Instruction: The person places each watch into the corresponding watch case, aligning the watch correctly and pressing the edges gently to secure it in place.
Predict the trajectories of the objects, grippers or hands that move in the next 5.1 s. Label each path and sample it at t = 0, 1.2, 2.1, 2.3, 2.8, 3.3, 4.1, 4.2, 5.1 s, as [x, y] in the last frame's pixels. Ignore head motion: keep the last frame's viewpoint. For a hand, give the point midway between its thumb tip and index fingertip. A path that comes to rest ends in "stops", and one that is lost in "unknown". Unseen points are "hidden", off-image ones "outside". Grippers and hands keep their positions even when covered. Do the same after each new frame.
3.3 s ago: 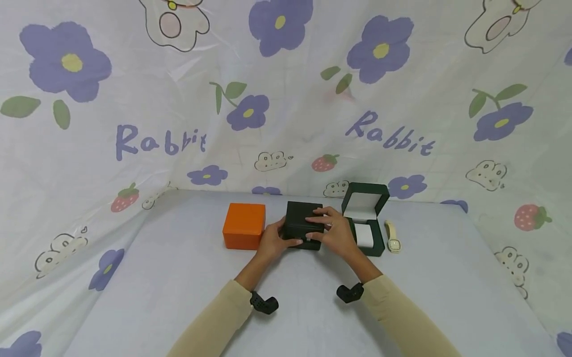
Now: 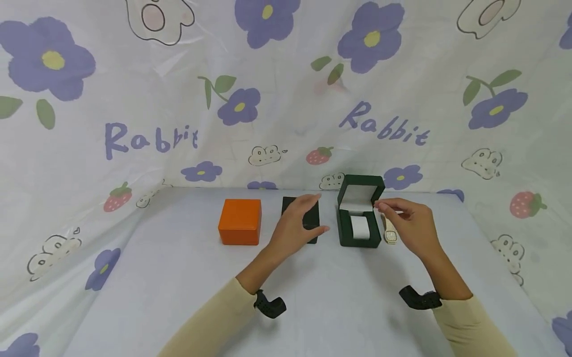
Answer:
cream wristwatch: [390, 232] [390, 232] [389, 231] [389, 231] [390, 232] [390, 233] [391, 225] [392, 224] [393, 218]
left hand: [325, 208] [346, 211] [354, 219] [354, 220] [354, 220] [353, 225] [354, 226] [354, 225] [359, 219]
right hand: [374, 203] [394, 208] [388, 225] [386, 227] [387, 230] [387, 232] [388, 222] [388, 221] [390, 213]

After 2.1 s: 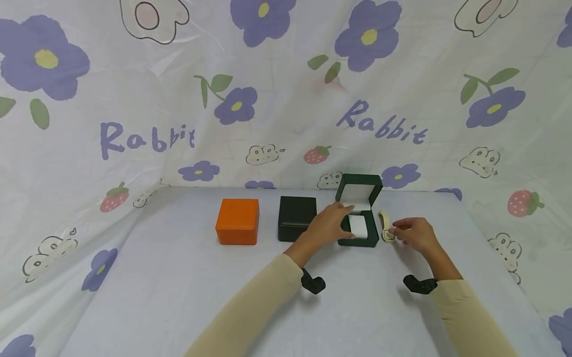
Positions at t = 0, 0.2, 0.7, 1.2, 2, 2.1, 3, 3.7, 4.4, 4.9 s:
cream wristwatch: [387, 230] [387, 230] [387, 231] [388, 232] [389, 224] [390, 223] [391, 217] [392, 213] [373, 218] [356, 222]
white watch cushion: [358, 226] [358, 226] [358, 226] [358, 226] [358, 226] [359, 226] [361, 223] [364, 222] [348, 226] [339, 227]
left hand: [352, 218] [352, 219] [352, 219] [351, 224] [352, 225] [352, 224] [357, 218] [360, 218] [343, 218] [334, 219]
right hand: [386, 224] [384, 226] [385, 229] [385, 231] [386, 221] [386, 220] [387, 213] [389, 208] [373, 209] [355, 211]

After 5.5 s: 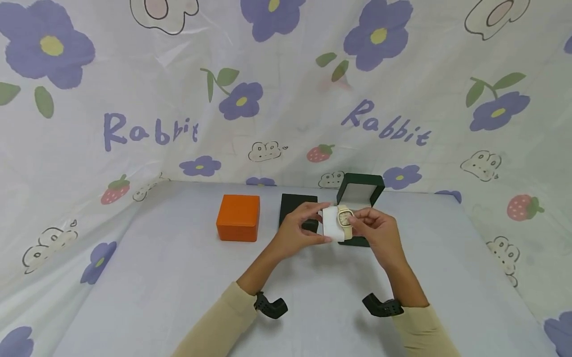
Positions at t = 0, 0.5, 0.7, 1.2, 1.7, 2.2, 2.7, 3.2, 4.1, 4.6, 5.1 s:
cream wristwatch: [345, 220] [338, 214] [333, 210] [328, 208] [329, 211] [333, 216] stops
white watch cushion: [335, 223] [328, 218] [323, 214] [320, 212] [322, 213] [325, 218] [326, 219] [325, 219] [328, 221] stops
left hand: [330, 217] [323, 212] [319, 209] [316, 207] [316, 207] [319, 211] [320, 214] [319, 214] [322, 214] stops
right hand: [348, 214] [342, 216] [337, 216] stops

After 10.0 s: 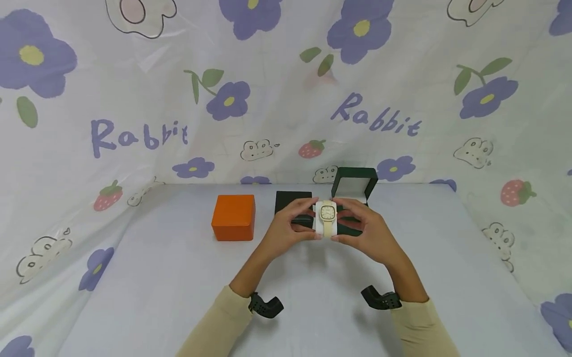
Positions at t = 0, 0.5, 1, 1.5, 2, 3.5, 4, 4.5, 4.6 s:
cream wristwatch: [328, 215] [336, 213] [345, 207] [353, 202] [358, 204] [355, 211] stops
white watch cushion: [326, 218] [334, 217] [343, 211] [351, 206] [356, 207] [355, 214] stops
left hand: [321, 214] [329, 211] [337, 205] [344, 201] [348, 202] [349, 208] [348, 210] stops
right hand: [333, 216] [341, 212] [348, 208] [355, 203] [358, 204] [357, 209] stops

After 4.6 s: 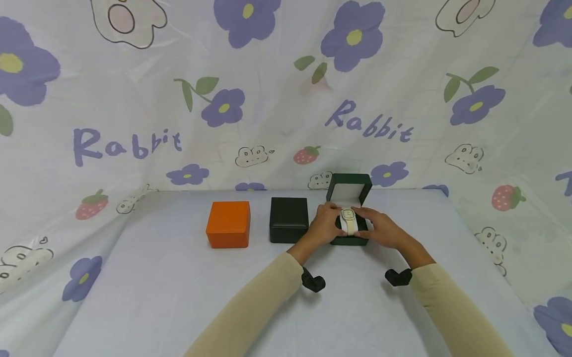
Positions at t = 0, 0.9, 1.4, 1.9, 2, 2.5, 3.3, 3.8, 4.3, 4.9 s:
right hand: [351, 216] [358, 213] [377, 177] [360, 172] [358, 172] [353, 179] [355, 188] [355, 193] [355, 201] [355, 210]

